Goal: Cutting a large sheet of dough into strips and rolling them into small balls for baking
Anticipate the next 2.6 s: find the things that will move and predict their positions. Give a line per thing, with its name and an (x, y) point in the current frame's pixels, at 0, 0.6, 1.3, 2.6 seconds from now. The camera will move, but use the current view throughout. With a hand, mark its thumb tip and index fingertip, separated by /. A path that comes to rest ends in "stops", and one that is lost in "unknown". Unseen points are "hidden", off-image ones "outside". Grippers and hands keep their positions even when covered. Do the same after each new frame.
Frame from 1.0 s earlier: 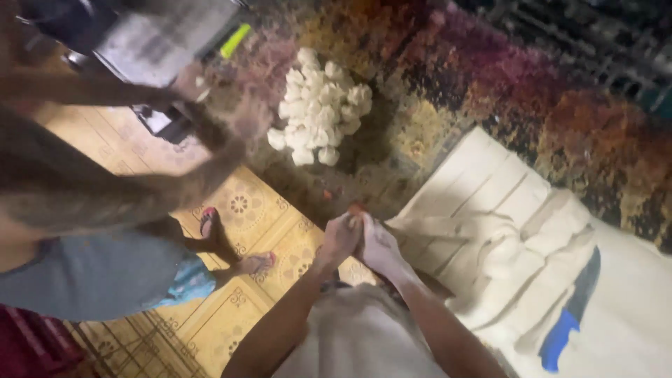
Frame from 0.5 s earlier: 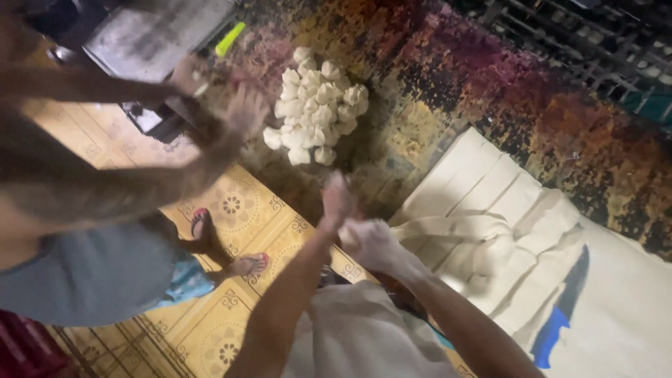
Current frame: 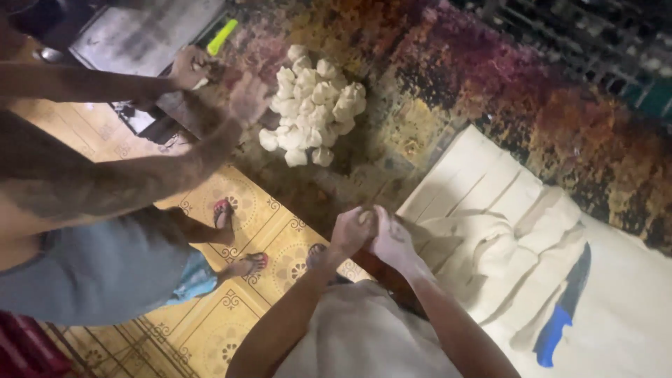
dough strip: (368, 218) (370, 210) (376, 227) (397, 213)
small dough ball: hidden (336, 140) (362, 60) (362, 60)
left hand: (372, 215)/(366, 218) (368, 178)/(342, 146) (373, 204)/(366, 212) (379, 198)/(368, 177)
right hand: (376, 236)/(375, 207) (362, 228)/(365, 209) (364, 242)/(373, 234) (381, 236)/(390, 206)

